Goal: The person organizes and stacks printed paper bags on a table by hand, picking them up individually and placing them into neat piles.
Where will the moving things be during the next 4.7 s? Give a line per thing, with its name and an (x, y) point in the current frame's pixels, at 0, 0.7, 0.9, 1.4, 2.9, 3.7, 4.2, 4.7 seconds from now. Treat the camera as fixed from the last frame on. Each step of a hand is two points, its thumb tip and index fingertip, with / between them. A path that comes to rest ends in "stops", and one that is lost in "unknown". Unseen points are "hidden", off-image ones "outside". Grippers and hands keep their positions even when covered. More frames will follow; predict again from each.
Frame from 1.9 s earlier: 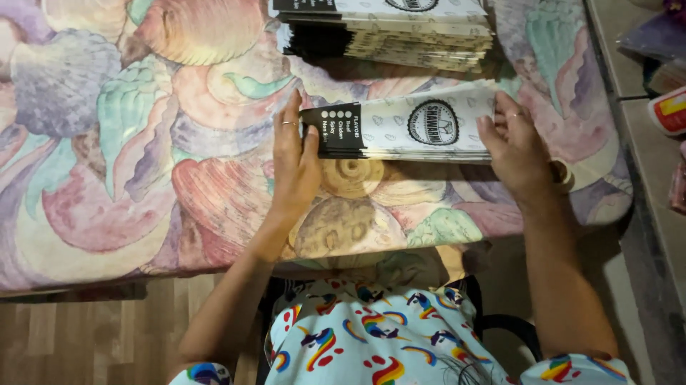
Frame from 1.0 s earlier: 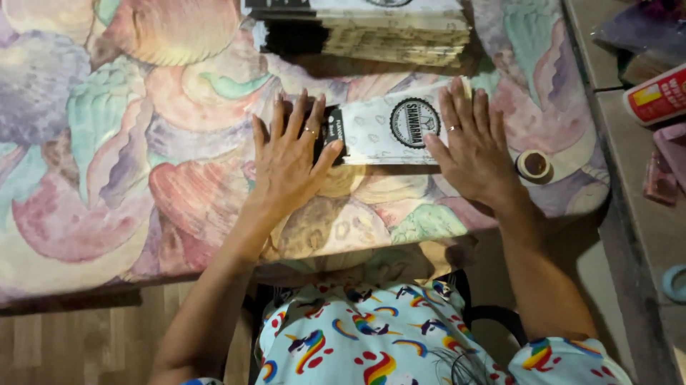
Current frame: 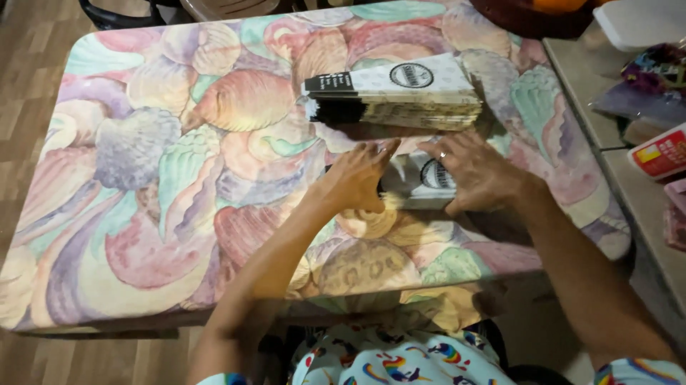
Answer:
small stack of printed paper bags: (407, 178) (405, 175) (405, 183) (408, 181) (422, 122) (426, 120) (423, 131) (419, 122)
left hand: (374, 208)/(394, 143) (390, 184)/(390, 150) (377, 193)/(373, 157) (367, 198)/(351, 169) (431, 146)/(394, 88) (424, 144)/(379, 80) (429, 144)/(387, 86) (413, 151)/(345, 102)
right hand: (451, 214)/(419, 148) (409, 195)/(406, 154) (421, 199)/(421, 155) (419, 180)/(415, 150) (409, 160)/(470, 90) unknown

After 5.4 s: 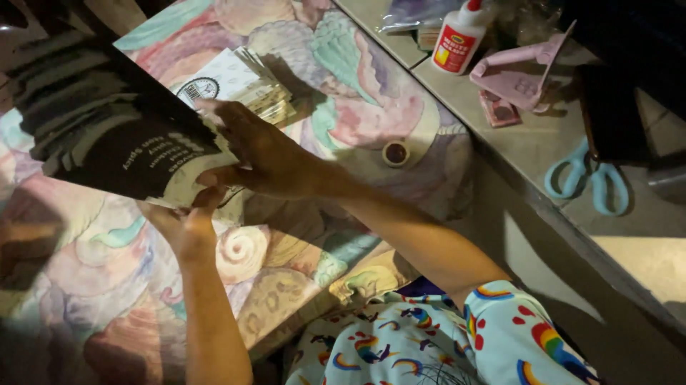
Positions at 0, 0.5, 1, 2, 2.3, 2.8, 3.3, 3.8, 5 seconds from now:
small stack of printed paper bags: (171, 155) (170, 149) (183, 146) (195, 150) (181, 169) (216, 178) (255, 210) (283, 173) (278, 171)
left hand: (218, 177)/(140, 160) (219, 194)/(162, 153) (222, 175)/(157, 145) (225, 185)/(175, 157) (208, 211)/(165, 185) (233, 218)/(197, 193) (169, 199)/(143, 197) (268, 224)/(223, 139) (269, 187)/(260, 147)
right hand: (206, 178)/(193, 103) (192, 173)/(201, 138) (203, 173)/(222, 125) (228, 166)/(225, 143) (192, 185)/(209, 168) (262, 196)/(272, 177) (297, 204)/(293, 186) (286, 149)/(269, 140) (274, 187)/(277, 140)

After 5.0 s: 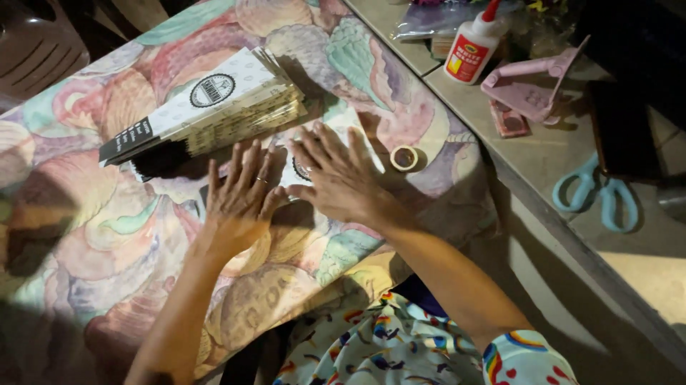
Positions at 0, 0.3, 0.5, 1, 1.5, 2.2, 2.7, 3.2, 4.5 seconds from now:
small stack of printed paper bags: (289, 171) (297, 170) (294, 173) (296, 168) (294, 170) (298, 172) (304, 175) (305, 184) (241, 128)
left hand: (281, 186)/(274, 147) (257, 195)/(248, 155) (247, 198)/(231, 157) (306, 186)/(296, 133) (259, 204)/(230, 153) (267, 222)/(217, 153) (265, 222)/(221, 153) (267, 227)/(217, 156) (253, 153)/(177, 109)
right hand: (285, 187)/(291, 141) (329, 166)/(335, 125) (329, 167)/(336, 125) (328, 173)/(337, 124) (327, 173)/(338, 124) (321, 158)/(308, 135) (331, 161)/(309, 143) (324, 182)/(310, 151) (263, 175)/(269, 120)

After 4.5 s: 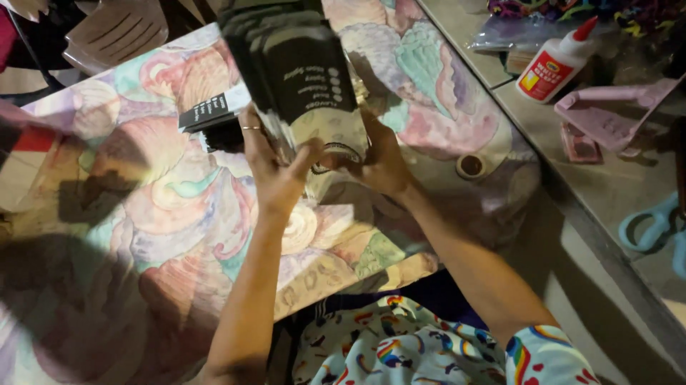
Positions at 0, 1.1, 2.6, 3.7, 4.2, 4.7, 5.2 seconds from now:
small stack of printed paper bags: (311, 118) (325, 119) (332, 174) stops
printed shawarma paper bag: hidden hidden hidden hidden hidden (307, 100) (327, 145)
printed shawarma paper bag: (230, 102) (230, 102) (269, 81) (276, 80) (275, 77) (274, 65) (274, 65)
left hand: (321, 142)/(262, 91) (325, 142)/(301, 129) (247, 112)/(236, 85) (241, 86)/(248, 80) (237, 88)/(232, 71) (251, 102)/(251, 97) (295, 163)/(288, 165)
right hand: (324, 164)/(339, 113) (335, 160)/(346, 130) (301, 105)/(305, 107) (304, 105)/(301, 92) (307, 105)/(302, 94) (327, 115)/(327, 115) (355, 150)/(353, 156)

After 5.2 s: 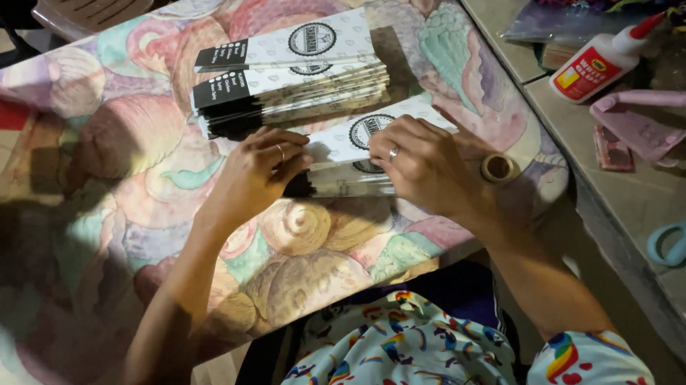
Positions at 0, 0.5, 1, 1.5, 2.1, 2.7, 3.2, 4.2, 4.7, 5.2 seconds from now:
printed shawarma paper bag: (348, 142) (356, 151) (359, 161) (322, 260) (328, 258) (330, 256) (327, 251) (333, 255) stops
left hand: (312, 160)/(304, 162) (331, 186)/(324, 164) (323, 194)/(319, 171) (300, 297)/(295, 279) (310, 287)/(303, 269) (297, 276)/(296, 272) (341, 314)/(337, 292) (277, 327)/(260, 297) (284, 310)/(284, 299) (301, 296)/(306, 291)
right hand: (380, 149)/(377, 156) (379, 171)/(380, 177) (380, 185)/(373, 187) (351, 287)/(346, 286) (370, 274)/(362, 275) (354, 309)/(345, 296) (349, 297)/(344, 279) (403, 281)/(412, 267) (418, 264)/(410, 262) (406, 262)/(397, 265)

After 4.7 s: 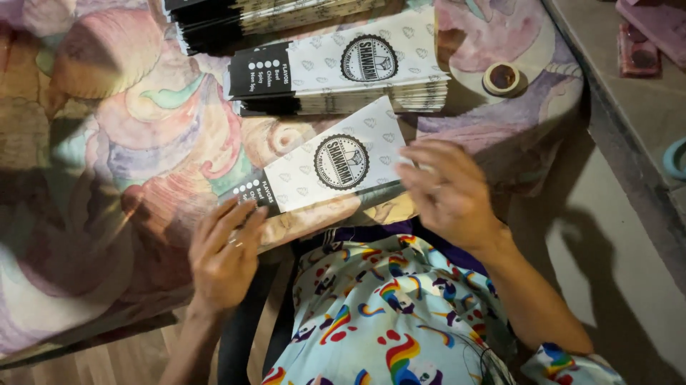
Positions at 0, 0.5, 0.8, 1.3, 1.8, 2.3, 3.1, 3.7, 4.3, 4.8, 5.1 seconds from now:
printed shawarma paper bag: (316, 171) (317, 169) (317, 169) (303, 183) (304, 180) (303, 179) (296, 181) (301, 184) (308, 209) outside outside
left hand: (263, 223)/(263, 212) (281, 211)/(287, 206) (281, 216)/(288, 209) (267, 221)/(272, 215) (262, 213)/(272, 212) (268, 220)/(272, 216) (325, 184)/(321, 151) (246, 223)/(213, 191) (149, 149)/(114, 113) outside outside
right hand: (401, 174)/(393, 171) (390, 175)/(380, 179) (387, 176)/(376, 176) (369, 198)/(362, 195) (379, 192)/(375, 195) (338, 193)/(357, 185) (324, 200)/(325, 133) (325, 208)/(327, 132) (357, 210)/(331, 199) outside outside

